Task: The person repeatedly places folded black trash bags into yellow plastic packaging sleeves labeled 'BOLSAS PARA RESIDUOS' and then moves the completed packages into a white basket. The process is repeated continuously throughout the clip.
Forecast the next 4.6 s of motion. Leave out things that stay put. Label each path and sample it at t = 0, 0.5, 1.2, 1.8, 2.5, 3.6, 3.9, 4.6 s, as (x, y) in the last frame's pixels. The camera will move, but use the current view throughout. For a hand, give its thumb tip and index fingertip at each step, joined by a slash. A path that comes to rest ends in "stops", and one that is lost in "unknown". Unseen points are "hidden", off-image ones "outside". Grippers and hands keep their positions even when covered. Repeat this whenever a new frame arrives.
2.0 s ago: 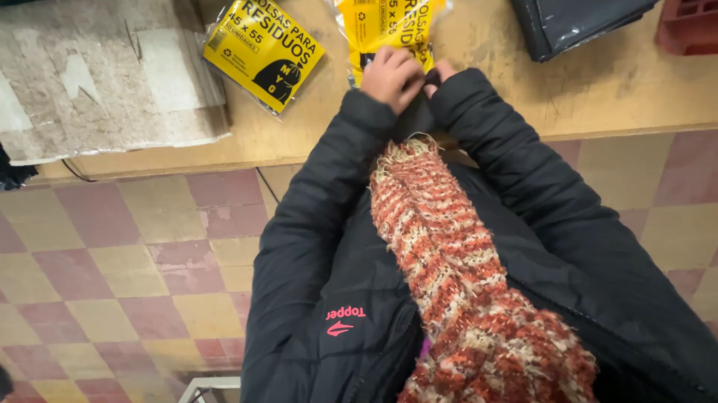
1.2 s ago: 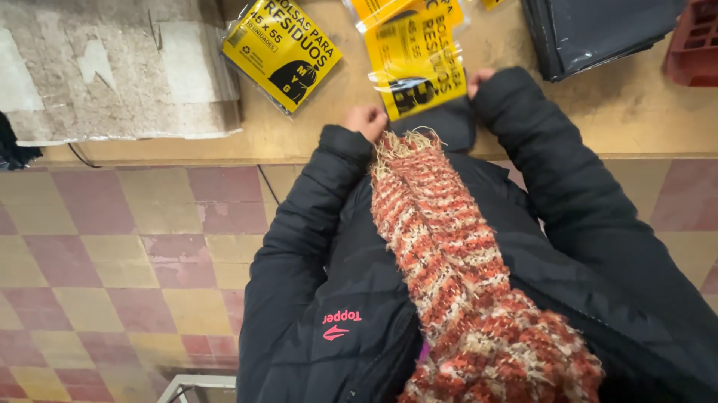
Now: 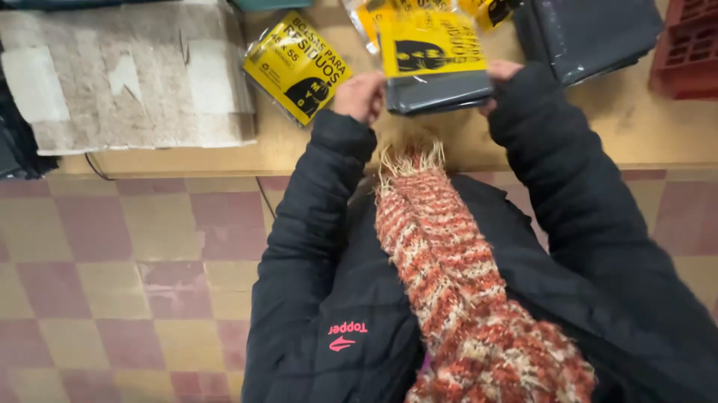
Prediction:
yellow packaging sleeve: (433, 54) (445, 87) (318, 72) (310, 72) stops
yellow packaging sleeve: hidden (426, 24) (426, 24) (426, 24) (426, 24) (415, 26) (413, 34) (417, 35)
folded black trash bags: hidden hidden (603, 22) (485, 80) (458, 127) (470, 121) (471, 114) (431, 115)
left hand: (387, 72)/(388, 92) (435, 131)/(407, 97) (331, 108)/(331, 104) (410, 103)/(399, 89) (444, 98)/(441, 92) (416, 66)/(414, 67) (419, 84)/(415, 83) (436, 78)/(439, 70)
right hand: (484, 92)/(476, 73) (454, 87)/(454, 97) (561, 63)/(573, 37) (471, 139)/(462, 108) (481, 128)/(486, 111) (499, 129)/(490, 109) (499, 122)/(500, 109) (441, 125)/(442, 112)

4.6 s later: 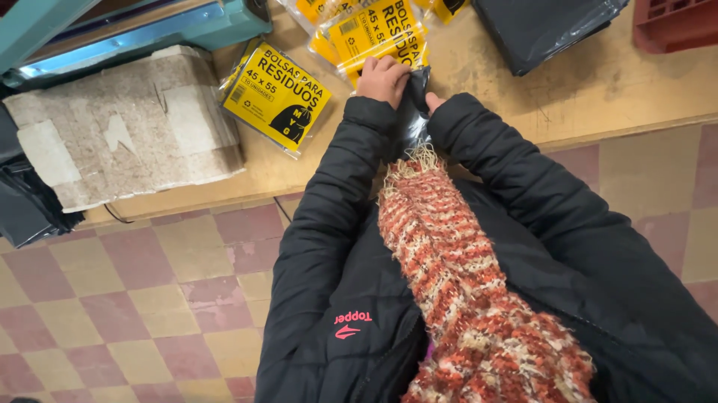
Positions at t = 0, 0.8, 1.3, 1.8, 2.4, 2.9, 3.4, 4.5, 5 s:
yellow packaging sleeve: (379, 39) (380, 67) (386, 72) (405, 102) (400, 62) (309, 87) (268, 86) stops
folded black trash bags: (415, 110) (414, 127) (408, 129) (429, 148) (400, 94) hidden hidden hidden hidden
folded black trash bags: hidden hidden hidden hidden hidden hidden outside (446, 96) (455, 106)
left hand: (408, 77)/(409, 68) (387, 123)/(381, 110) (358, 121)/(361, 123) (376, 150)/(375, 151) (341, 131)/(345, 145) (289, 126)/(283, 106) (392, 87)/(395, 66) (408, 98)/(404, 78) (436, 97)/(436, 88)
right hand: (426, 119)/(426, 105) (433, 107)/(436, 95) (429, 91)/(430, 96) (452, 127)/(452, 127) (480, 79)/(467, 81) (407, 108)/(402, 101) (423, 120)/(416, 103) (452, 144)/(437, 126) (464, 119)/(473, 72)

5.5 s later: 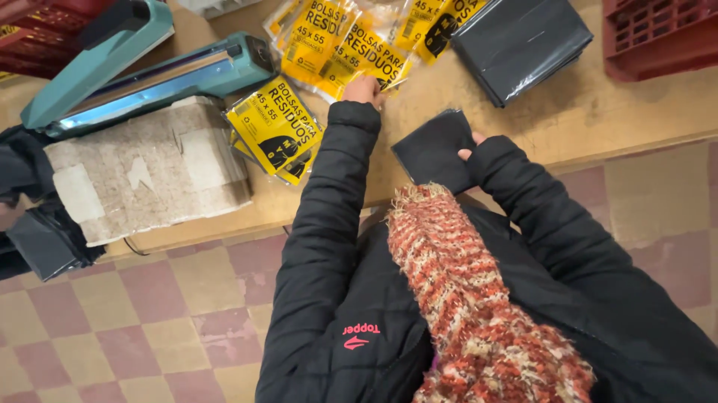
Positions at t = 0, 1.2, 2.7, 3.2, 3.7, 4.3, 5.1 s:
yellow packaging sleeve: (368, 62) (374, 86) (398, 97) (411, 123) (377, 94) (256, 103) (279, 123)
folded black trash bags: (438, 151) (412, 147) (415, 155) (427, 166) (390, 106) hidden hidden
left hand: (383, 93)/(376, 87) (405, 113)/(405, 106) (372, 144)/(372, 148) (380, 169)/(375, 170) (332, 129)/(335, 134) (268, 120)/(263, 116) (373, 132)/(368, 131)
right hand: (463, 152)/(471, 132) (414, 138)/(414, 117) (449, 123)/(449, 125) (453, 161)/(455, 164) (439, 76)/(438, 84) (428, 94)/(430, 88) (516, 81)/(520, 59)

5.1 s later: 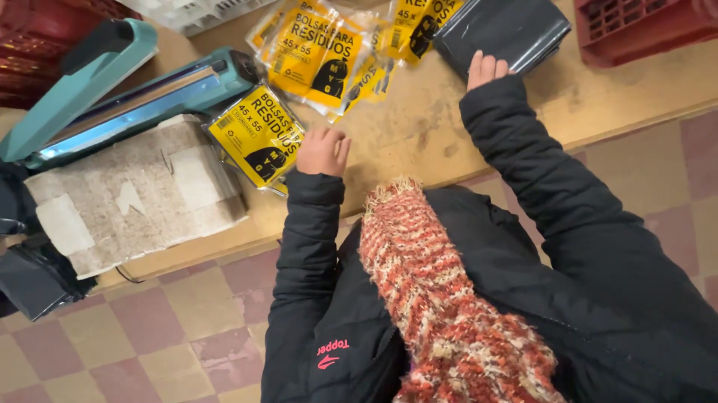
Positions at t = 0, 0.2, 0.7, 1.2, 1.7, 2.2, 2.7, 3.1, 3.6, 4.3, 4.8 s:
yellow packaging sleeve: (316, 54) (316, 54) (316, 54) (302, 55) (311, 56) (339, 97) (343, 90) (341, 89) (340, 96) (350, 105) (371, 106)
folded black trash bags: (503, 34) (497, 36) (415, 119) (400, 139) (406, 135) (427, 130) (425, 129) (406, 137) (391, 150) (382, 158) (388, 162)
left hand: (347, 139)/(342, 139) (357, 142)/(352, 141) (386, 116)/(374, 106) (335, 85)/(327, 76) (322, 71)/(320, 72) (368, 127)/(361, 122) (367, 115)/(364, 114) (385, 125)/(371, 101) (378, 124)/(378, 117) (339, 153)/(337, 152) (348, 152)/(349, 150)
right hand: (482, 75)/(484, 53) (477, 81)/(477, 55) (419, 157)/(411, 125) (421, 134)/(429, 114) (427, 129)/(422, 109) (453, 121)/(446, 107) (453, 124)/(449, 114) (431, 131)/(436, 119) (400, 140)/(398, 122) (403, 116)/(407, 114) (419, 130)/(419, 131)

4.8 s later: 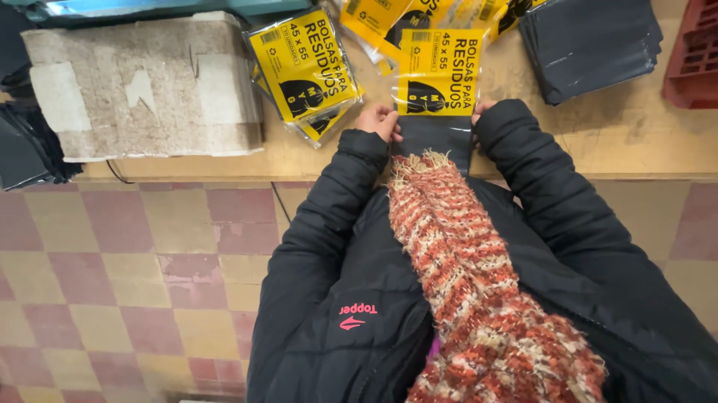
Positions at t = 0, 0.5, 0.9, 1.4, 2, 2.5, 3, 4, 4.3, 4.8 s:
yellow packaging sleeve: (439, 73) (464, 80) (444, 80) (436, 72) (393, 98) (318, 48) (319, 63) stops
folded black trash bags: (434, 137) (453, 137) (450, 131) (447, 120) hidden hidden hidden hidden hidden hidden
yellow packaging sleeve: hidden (345, 57) (345, 57) (345, 57) (345, 57) (345, 57) (345, 57) (454, 2) outside (489, 3)
folded black trash bags: hidden hidden hidden hidden (604, 50) (623, 32) (605, 38) (459, 124) (468, 122) (476, 123)
left hand: (395, 114)/(395, 112) (418, 107)/(419, 112) (398, 115)/(396, 114) (384, 113)/(384, 131) (335, 117)/(321, 128) (324, 83)/(329, 74) (364, 103)/(366, 91) (430, 57)/(424, 48) (424, 33)/(414, 35) (430, 56)/(429, 56)
right hand: (471, 116)/(470, 117) (479, 113)/(479, 115) (479, 121)/(484, 124) (496, 106)/(491, 98) (453, 89)/(453, 93) (537, 75)/(561, 48) (557, 90)/(562, 61) (482, 119)/(493, 106) (489, 121)/(496, 108) (500, 122)/(495, 106)

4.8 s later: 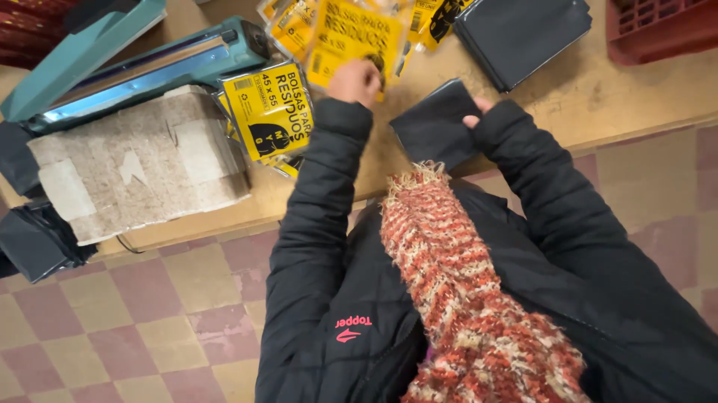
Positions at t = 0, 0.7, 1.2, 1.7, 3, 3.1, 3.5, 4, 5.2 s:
yellow packaging sleeve: (356, 47) (376, 67) (366, 61) (369, 76) (397, 97) (393, 73) (356, 93) (369, 119) (257, 97)
folded black trash bags: (438, 125) (416, 125) (414, 120) (421, 136) (421, 118) (411, 92) (358, 104) hidden hidden
folded black trash bags: hidden hidden hidden hidden (509, 35) (509, 35) (509, 35) (509, 35) (442, 107)
left hand: (376, 76)/(375, 76) (403, 103)/(399, 85) (404, 85)/(407, 79) (413, 111)/(415, 100) (367, 124)/(370, 137) (358, 104)/(363, 121) (312, 117)/(319, 130) (336, 133)/(338, 119) (408, 116)/(394, 95)
right hand: (461, 119)/(453, 105) (429, 129)/(428, 109) (425, 127)/(419, 103) (425, 119)/(424, 98) (450, 120)/(453, 127) (449, 86)/(453, 98) (421, 59)/(424, 74) (401, 127)/(404, 137) (446, 144)/(426, 122)

